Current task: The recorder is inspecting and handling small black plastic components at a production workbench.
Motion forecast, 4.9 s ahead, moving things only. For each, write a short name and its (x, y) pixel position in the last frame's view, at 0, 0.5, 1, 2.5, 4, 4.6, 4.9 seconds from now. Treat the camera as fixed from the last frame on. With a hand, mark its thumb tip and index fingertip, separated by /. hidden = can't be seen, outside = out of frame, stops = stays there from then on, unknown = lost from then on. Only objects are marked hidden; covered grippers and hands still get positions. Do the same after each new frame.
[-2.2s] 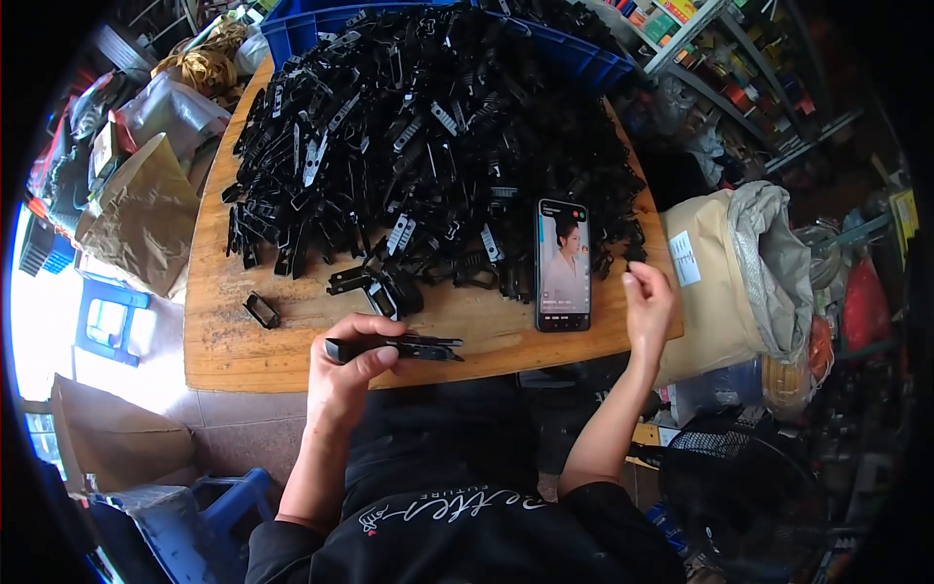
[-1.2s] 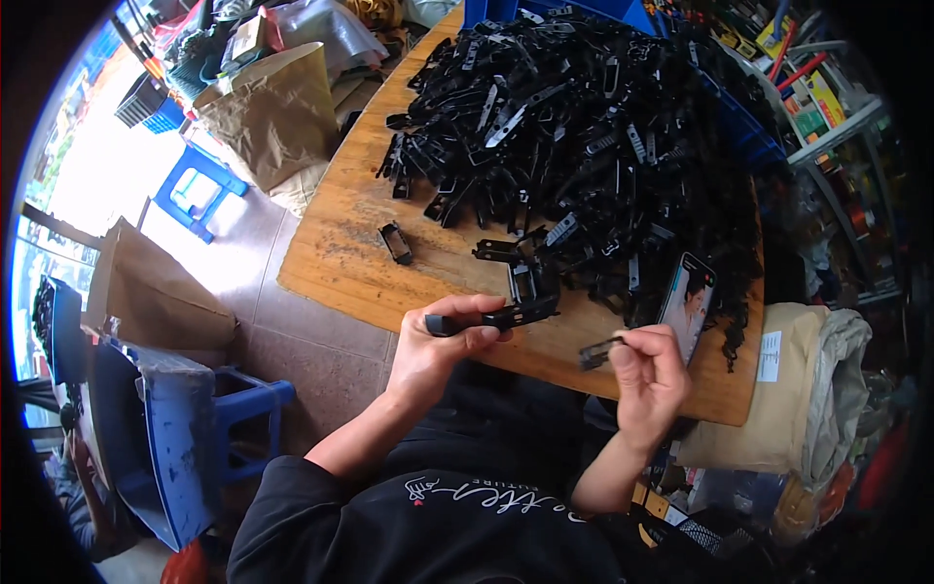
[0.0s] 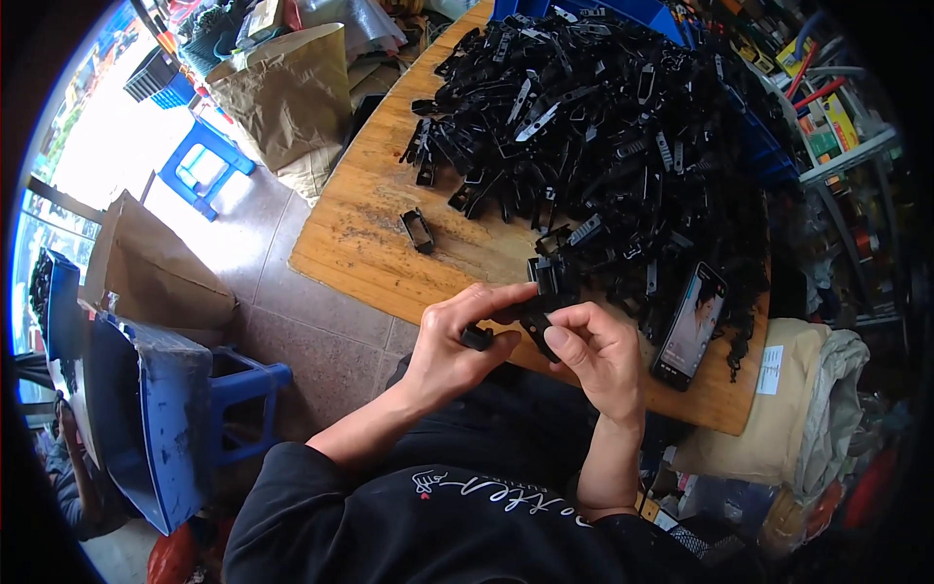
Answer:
black plastic channel piece: (518, 310) (449, 298) (404, 262) (431, 305) (468, 298) (483, 313) (485, 321)
black plastic channel piece: hidden hidden (501, 220) (498, 299) (537, 303) (530, 326) (516, 322)
black rectangular plastic frame: (417, 229) (417, 229) (417, 229) (417, 229) (587, 318) (568, 342) (542, 343)
left hand: (510, 338)/(528, 283) (413, 286)/(429, 268) (443, 277)/(440, 231) (478, 317)/(475, 287) (505, 310)/(507, 288) (527, 333)/(531, 311) (527, 336)/(520, 301)
right hand: (549, 329)/(548, 323) (468, 303)/(476, 280) (525, 231)/(521, 212) (530, 297)/(544, 284) (567, 336)/(603, 289) (552, 353)/(578, 331) (523, 367)/(543, 330)

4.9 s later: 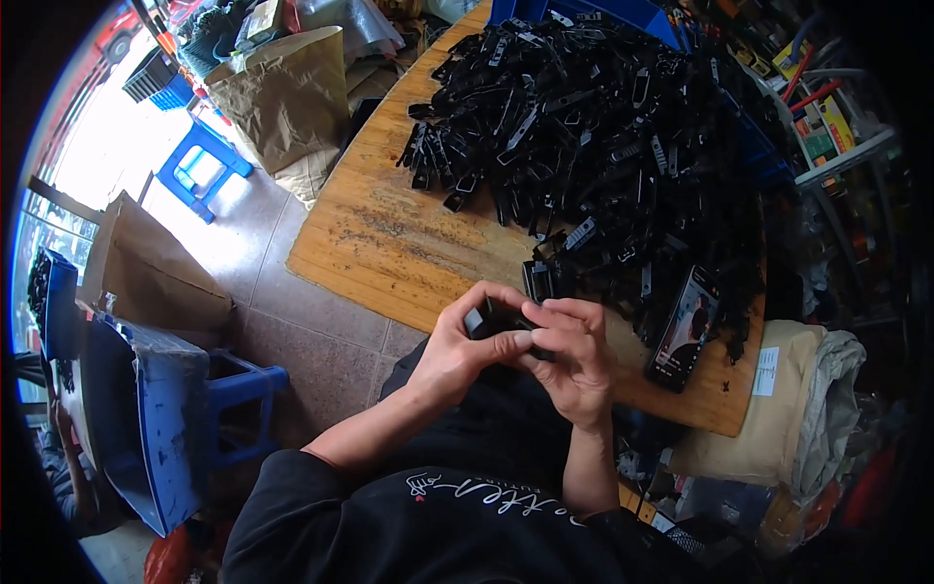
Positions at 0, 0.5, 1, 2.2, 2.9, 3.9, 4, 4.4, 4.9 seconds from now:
black plastic channel piece: (480, 321) (415, 273) (523, 33) hidden hidden hidden hidden hidden hidden
black plastic channel piece: (511, 323) (466, 281) (542, 35) hidden hidden hidden hidden hidden hidden
black plastic channel piece: hidden hidden hidden (553, 309) (554, 299) (455, 260) (466, 261) (509, 304) (446, 294)
small dark spring insert: hidden hidden hidden (723, 355) (609, 328) hidden hidden hidden hidden
left hand: (522, 337)/(515, 301) (447, 270)/(444, 243) outside (548, 303)/(555, 292) (539, 317)/(550, 281) (444, 281)/(446, 245) (453, 287)/(458, 246) (503, 326)/(518, 281) (416, 277)/(429, 264)
right hand: (518, 367)/(537, 330) (487, 293)/(496, 256) (558, 195)/(559, 183) (730, 362)/(731, 359) (626, 331)/(630, 327) (528, 281)/(537, 278) (535, 295)/(544, 279) (551, 335)/(540, 301) (473, 309)/(478, 296)

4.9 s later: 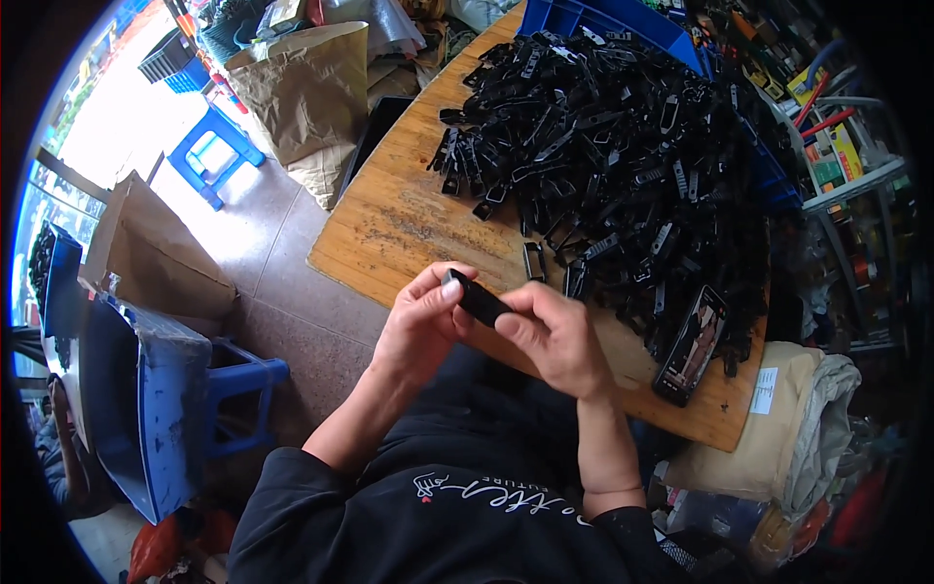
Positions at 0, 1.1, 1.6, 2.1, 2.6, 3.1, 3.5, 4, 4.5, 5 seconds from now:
black plastic channel piece: (479, 299) (538, 336) (512, 308) (488, 316) (406, 284) (509, 323) hidden hidden hidden hidden
black plastic channel piece: hidden (593, 357) (573, 308) (544, 311) (471, 261) (558, 330) (534, 333) (388, 269) (506, 329) (529, 316)
black rectangular plastic frame: (534, 261) (534, 261) (534, 261) (534, 261) (536, 254) (594, 342) (571, 341) hidden hidden hidden
black plastic channel piece: hidden (483, 219) (483, 219) (483, 219) (483, 219) (483, 219) (483, 219) (479, 222) (556, 360) (587, 332)
small dark spring insert: hidden (727, 366) (645, 344) hidden hidden hidden hidden hidden hidden hidden
left hand: (451, 281)/(462, 269) (568, 360)/(582, 339) (549, 321)/(559, 290) (530, 330)/(538, 296) (457, 285)/(459, 250) (549, 350)/(570, 315) (548, 345)/(555, 311) (383, 240)/(395, 226) (540, 354)/(539, 334) (559, 343)/(565, 317)
right hand: (505, 316)/(508, 304) (724, 366)/(735, 357) (654, 351)/(653, 332) (563, 315)/(582, 287) (542, 271)/(556, 268) (580, 360)/(613, 333) (564, 354)/(583, 322) (488, 234)/(494, 213) (600, 358)/(606, 341) (724, 370)/(727, 362)

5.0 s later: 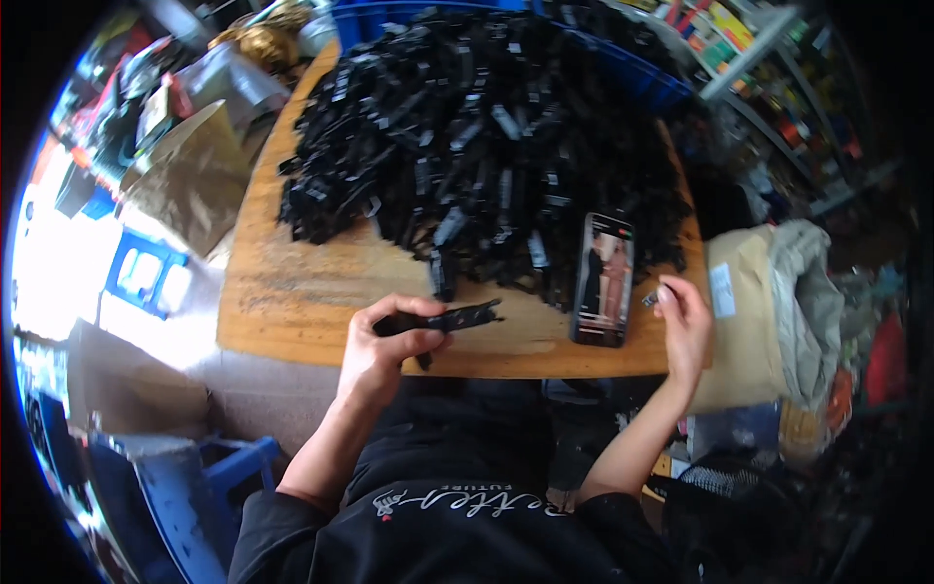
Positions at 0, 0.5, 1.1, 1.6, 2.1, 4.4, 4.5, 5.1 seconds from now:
black plastic channel piece: (394, 324) (353, 342) (295, 330) (342, 317) (386, 338) hidden hidden hidden
black plastic channel piece: (464, 315) (403, 316) (345, 299) (393, 285) (423, 327) hidden hidden hidden
black rectangular plastic frame: hidden hidden hidden (443, 279) (466, 329) hidden hidden hidden
black plastic channel piece: hidden hidden hidden hidden hidden (349, 210) (345, 217) (394, 300)
left hand: (434, 338)/(434, 310) (399, 340)/(388, 308) (328, 318)/(320, 292) (380, 311)/(374, 279) (432, 346)/(437, 311) (341, 230)/(339, 209) (337, 231)/(336, 211) (368, 312)/(367, 296)
right hand: (658, 291)/(660, 282) (424, 301)/(431, 285) (474, 235)/(456, 207) (444, 284)/(451, 270) (465, 329)/(471, 311) (638, 316)/(639, 306) (652, 315)/(652, 306) (658, 281)/(661, 273)

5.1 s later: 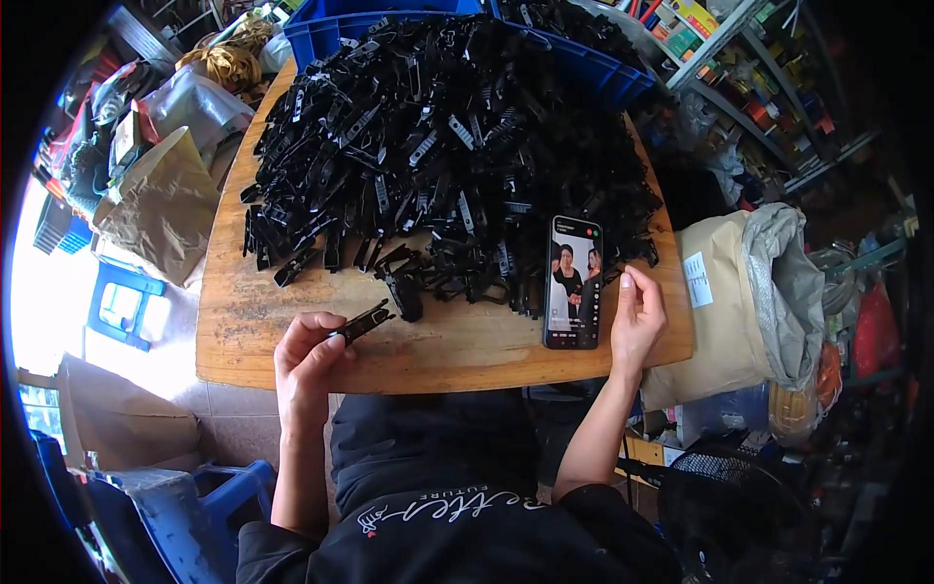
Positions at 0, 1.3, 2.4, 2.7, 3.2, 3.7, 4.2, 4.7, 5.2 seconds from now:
black plastic channel piece: (362, 323) (429, 336) (438, 308) (440, 329) (402, 346) (367, 316) (393, 320) (393, 351) (381, 356)
black rectangular plastic frame: hidden hidden hidden hidden hidden (429, 290) (435, 313) (421, 348) hidden
small dark spring insert: hidden (654, 282) (478, 318) hidden hidden hidden hidden hidden hidden
left hand: (337, 337)/(335, 322) (411, 353)/(417, 332) (423, 326)/(425, 304) (429, 341)/(432, 311) (393, 354)/(395, 330) (355, 338)/(356, 300) (387, 346)/(387, 299) (397, 366)/(407, 324) (380, 360)/(374, 326)
right hand: (628, 277)/(629, 268) (658, 292)/(655, 286) (484, 299)/(486, 299) (471, 311)/(480, 300) (428, 329)/(438, 305) (443, 298)/(448, 298) (448, 316)/(446, 283) (430, 363)/(436, 333) (402, 361)/(396, 337)

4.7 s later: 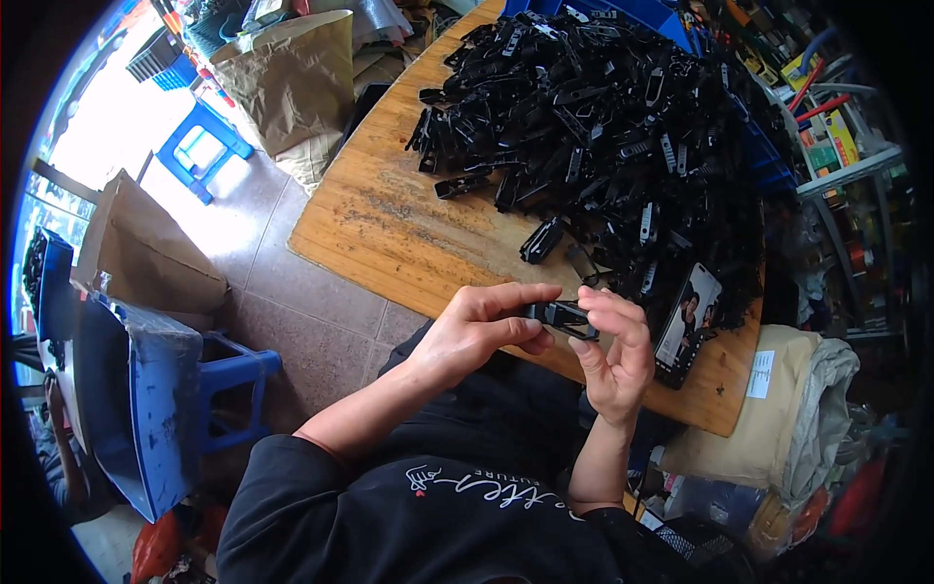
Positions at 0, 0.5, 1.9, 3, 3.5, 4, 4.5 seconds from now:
black plastic channel piece: (537, 311) (521, 310) (458, 290) (478, 309) (439, 283) (490, 321) (423, 300)
black plastic channel piece: (461, 185) (461, 185) (530, 294) (534, 300) (502, 263) (541, 303) (471, 271)
black rectangular plastic frame: hidden hidden hidden hidden (584, 271) (553, 318) hidden
left hand: (534, 326)/(552, 292) (522, 313)/(525, 280) (502, 302)/(502, 279) (524, 315)/(522, 286) (483, 290)/(489, 248) (526, 329)/(541, 281) (431, 252)/(451, 235)
right hand: (572, 337)/(595, 312) (552, 324)/(555, 300) (597, 307)/(607, 302) (555, 294)/(581, 284) (584, 291)/(597, 285) (564, 337)/(564, 308) (484, 288)/(490, 265)

